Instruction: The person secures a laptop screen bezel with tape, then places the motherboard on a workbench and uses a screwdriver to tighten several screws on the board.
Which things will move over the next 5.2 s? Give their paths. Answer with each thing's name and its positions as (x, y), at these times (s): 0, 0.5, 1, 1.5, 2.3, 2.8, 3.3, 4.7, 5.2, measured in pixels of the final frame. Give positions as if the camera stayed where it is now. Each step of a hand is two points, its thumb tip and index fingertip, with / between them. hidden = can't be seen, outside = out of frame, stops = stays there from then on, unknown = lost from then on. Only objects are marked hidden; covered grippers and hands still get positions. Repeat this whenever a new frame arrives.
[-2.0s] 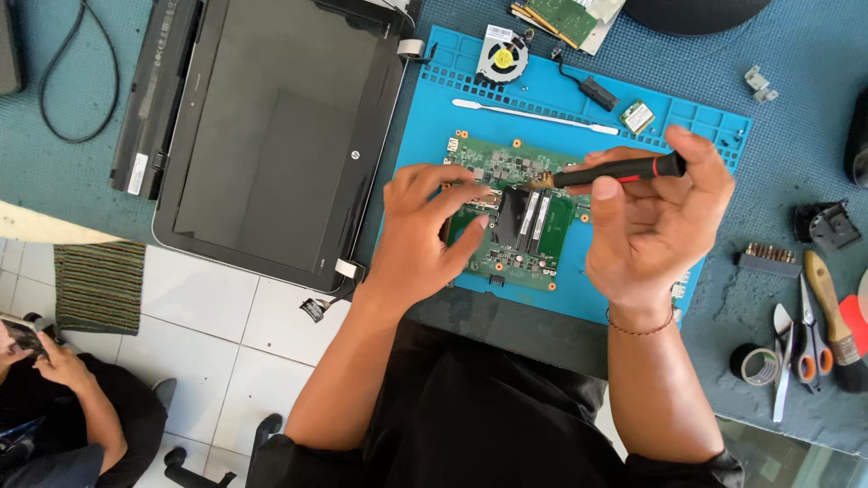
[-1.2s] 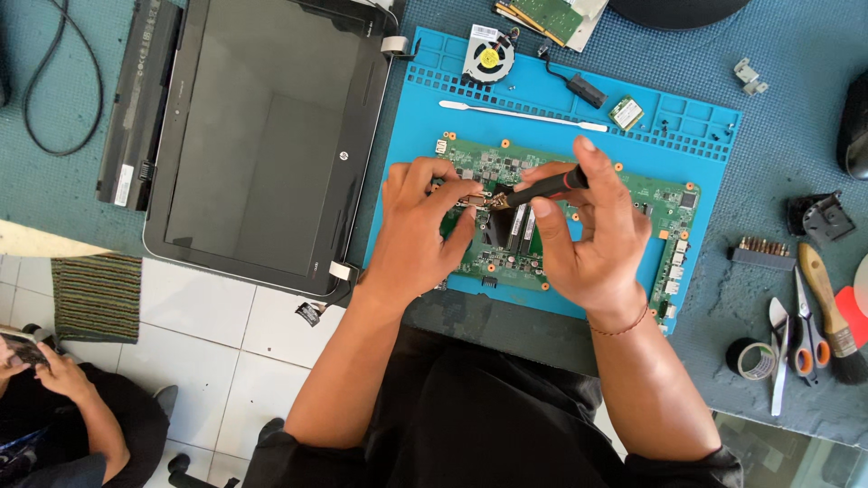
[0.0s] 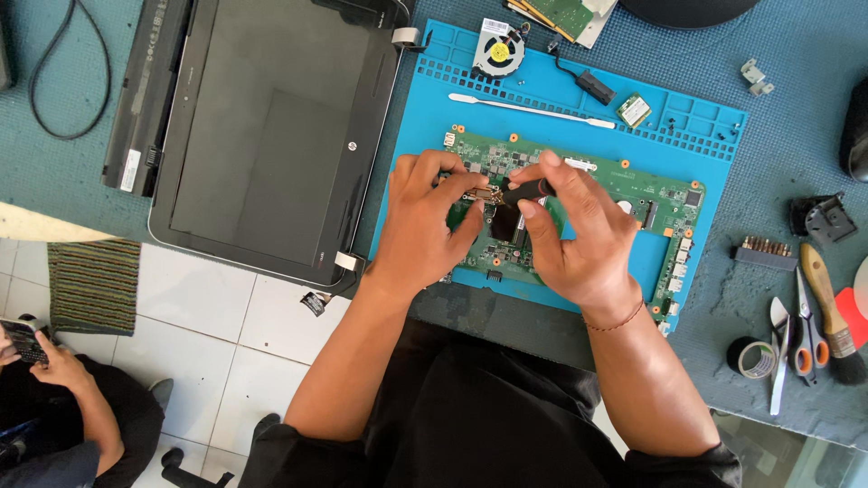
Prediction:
black and red screwdriver: (526, 191) (502, 199) (509, 195) (510, 195) (517, 190) (523, 188) (522, 188) (512, 190) (523, 185)
right hand: (528, 198)/(548, 151) (501, 204)/(501, 166) (518, 198)/(517, 158) (517, 199)/(514, 169) (518, 196)/(532, 156) (525, 192)/(542, 150) (525, 194)/(539, 151) (517, 199)/(526, 162) (528, 190)/(544, 150)

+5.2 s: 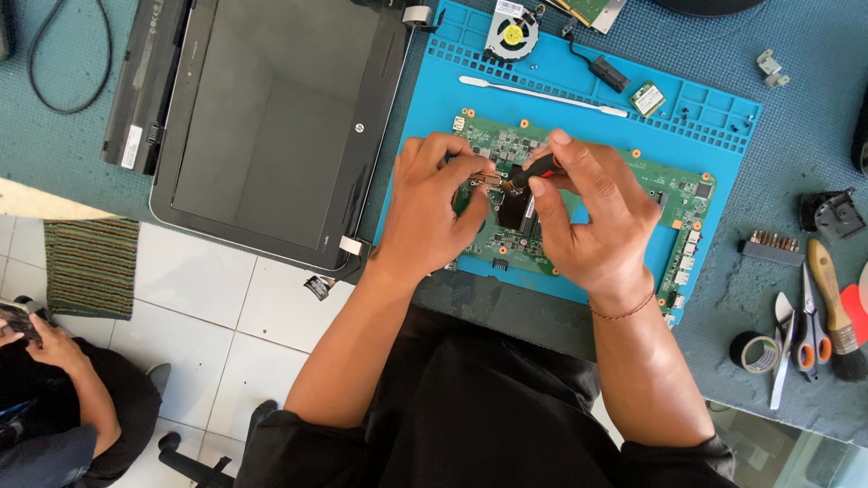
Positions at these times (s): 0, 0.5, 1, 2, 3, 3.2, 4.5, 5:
right hand: (541, 175)/(559, 133) (528, 179)/(544, 136) (527, 184)/(533, 149) (529, 184)/(540, 140) (524, 187)/(542, 145) (530, 179)/(539, 144) (530, 183)/(535, 149) (533, 182)/(536, 153)

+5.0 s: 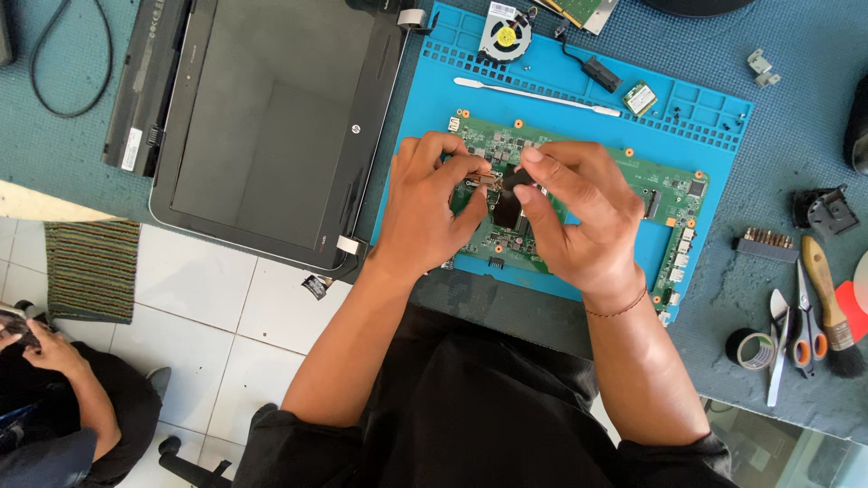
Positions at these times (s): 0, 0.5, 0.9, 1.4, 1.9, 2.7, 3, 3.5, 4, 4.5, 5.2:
black and red screwdriver: (517, 178) (518, 178) (514, 179) (516, 177) (518, 176) (510, 181) (513, 179) (514, 176) (510, 178) (572, 151) (539, 159)
right hand: (526, 180)/(528, 151) (520, 183)/(526, 152) (526, 182)/(521, 149) (525, 183)/(523, 152) (523, 182)/(530, 149) (523, 181)/(513, 152) (528, 181)/(520, 149) (521, 179)/(520, 146) (517, 179)/(517, 153) (577, 144)/(624, 108) (535, 156)/(566, 118)

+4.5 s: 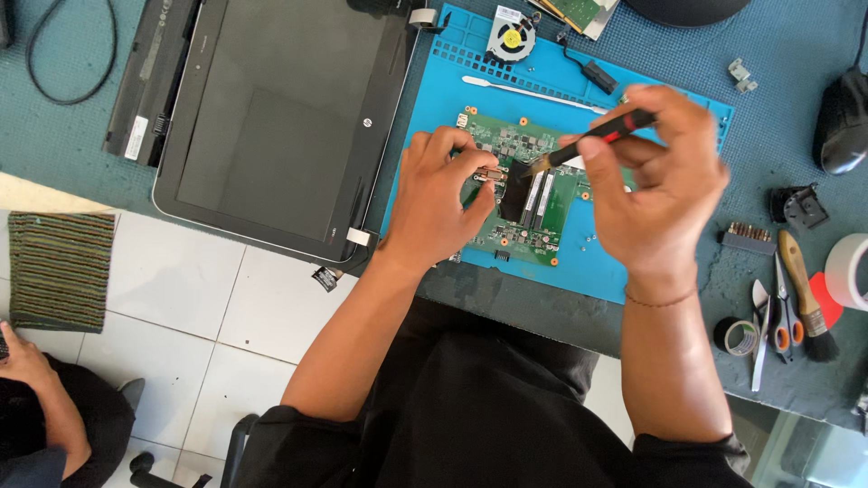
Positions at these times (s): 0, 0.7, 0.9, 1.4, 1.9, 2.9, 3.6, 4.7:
black and red screwdriver: (586, 142) (553, 151) (553, 151) (536, 153) (526, 164) (526, 167) (528, 166) (626, 211)
right hand: (591, 136)/(637, 102) (548, 149)/(580, 112) (549, 147)/(582, 113) (530, 152)/(553, 119) (529, 170)/(534, 141) (529, 173)/(539, 140) (522, 171)/(532, 133) (620, 198)/(644, 164)

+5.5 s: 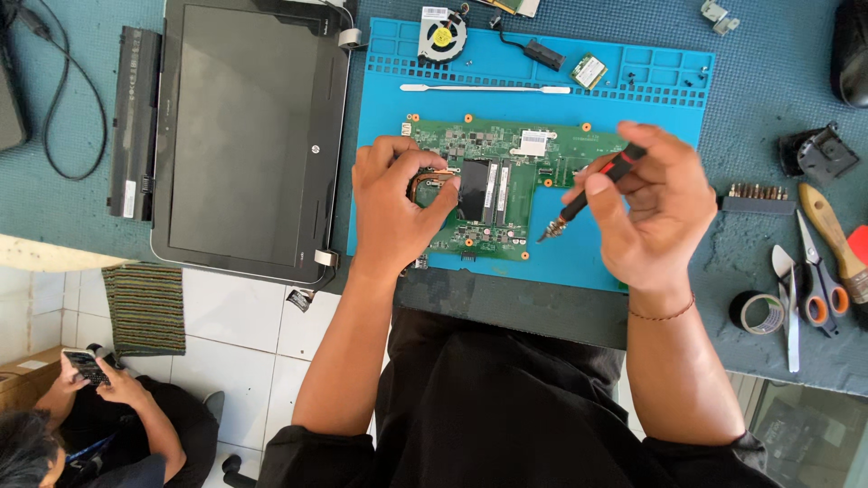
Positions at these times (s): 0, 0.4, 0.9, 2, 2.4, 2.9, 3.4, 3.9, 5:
black and red screwdriver: (589, 194) (548, 179) (533, 180) (527, 190) (537, 181) (501, 125) (448, 134) (440, 137) (408, 149)
left hand: (454, 179)/(445, 171) (461, 214)/(455, 199) (456, 215)/(450, 204) (456, 219)/(442, 211) (468, 262)/(441, 176) (415, 174)/(433, 161) (408, 171)/(414, 154) (405, 171)/(413, 155) (410, 174)/(401, 143)
right hand: (596, 173)/(622, 135) (567, 176)/(602, 146) (558, 178)/(590, 157) (552, 182)/(576, 169) (576, 168)/(594, 150) (511, 115)/(562, 81) (457, 137)/(469, 91) (450, 139)/(458, 94) (423, 151)/(404, 115)

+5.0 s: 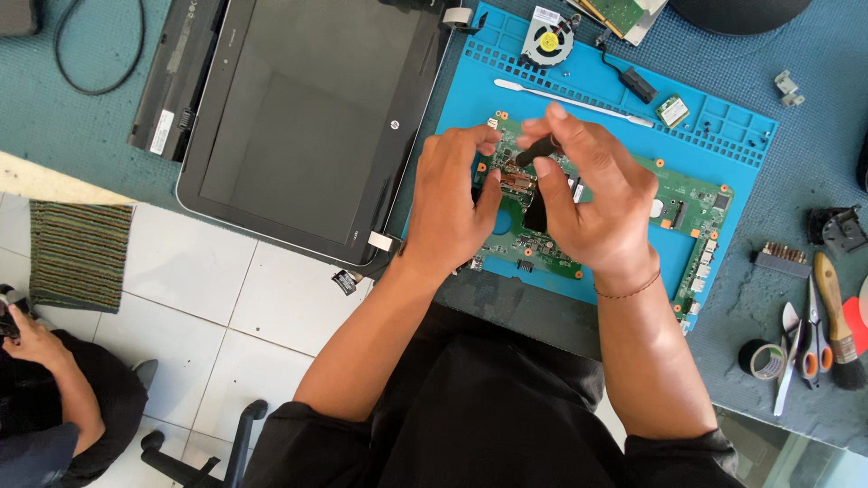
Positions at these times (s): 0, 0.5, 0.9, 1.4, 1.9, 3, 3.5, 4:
right hand: (544, 154)/(555, 114) (537, 155)/(549, 123) (527, 168)/(542, 134) (532, 167)/(544, 129) (556, 156)/(559, 117) (533, 162)/(555, 128) (547, 163)/(558, 123) (549, 160)/(558, 124)

